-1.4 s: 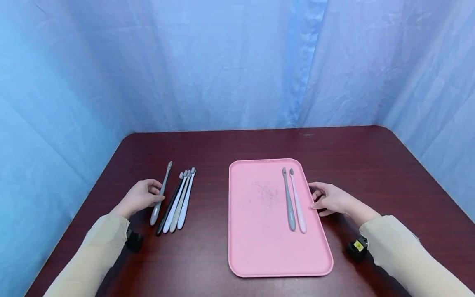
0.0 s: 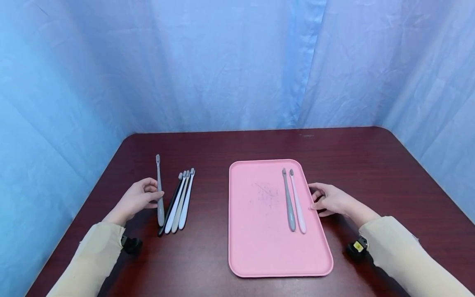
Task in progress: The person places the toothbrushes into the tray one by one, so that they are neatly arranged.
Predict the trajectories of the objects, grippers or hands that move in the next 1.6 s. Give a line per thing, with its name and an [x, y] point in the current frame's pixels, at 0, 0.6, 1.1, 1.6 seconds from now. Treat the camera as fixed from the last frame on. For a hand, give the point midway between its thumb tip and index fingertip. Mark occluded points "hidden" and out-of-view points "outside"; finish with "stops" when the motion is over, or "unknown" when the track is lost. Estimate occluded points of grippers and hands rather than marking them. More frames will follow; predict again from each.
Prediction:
gray toothbrush: [160, 191] [173, 191] [189, 192] [201, 194]
left hand: [167, 190] [180, 189] [194, 191] [208, 192]

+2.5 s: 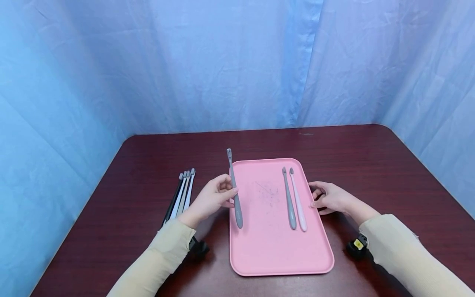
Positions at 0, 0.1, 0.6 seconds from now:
gray toothbrush: [235, 189] [238, 190] [252, 192]
left hand: [241, 188] [244, 189] [259, 192]

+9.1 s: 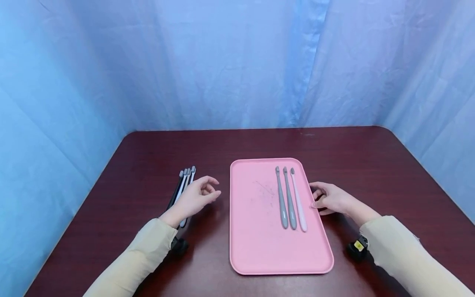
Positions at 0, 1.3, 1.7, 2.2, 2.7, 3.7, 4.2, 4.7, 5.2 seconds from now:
left hand: [224, 188] [187, 188] [180, 190] [178, 194] [176, 197] [177, 199] [176, 198] [174, 200] [169, 201]

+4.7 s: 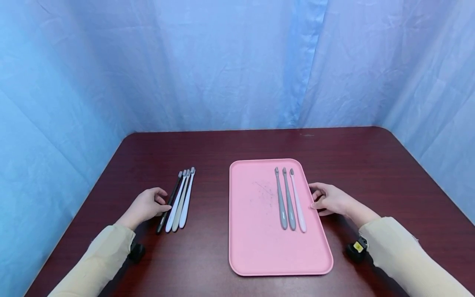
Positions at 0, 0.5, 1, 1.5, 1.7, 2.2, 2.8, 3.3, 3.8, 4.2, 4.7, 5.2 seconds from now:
black toothbrush: [169, 203] [164, 202] [163, 203] [162, 204] [159, 201] [161, 193] [159, 191] [168, 191] [182, 191] [191, 191] [198, 193] [207, 191]
left hand: [173, 201] [169, 202] [168, 205] [167, 205] [165, 202] [167, 195] [167, 193] [175, 192] [189, 192] [196, 193] [203, 194] [213, 193]

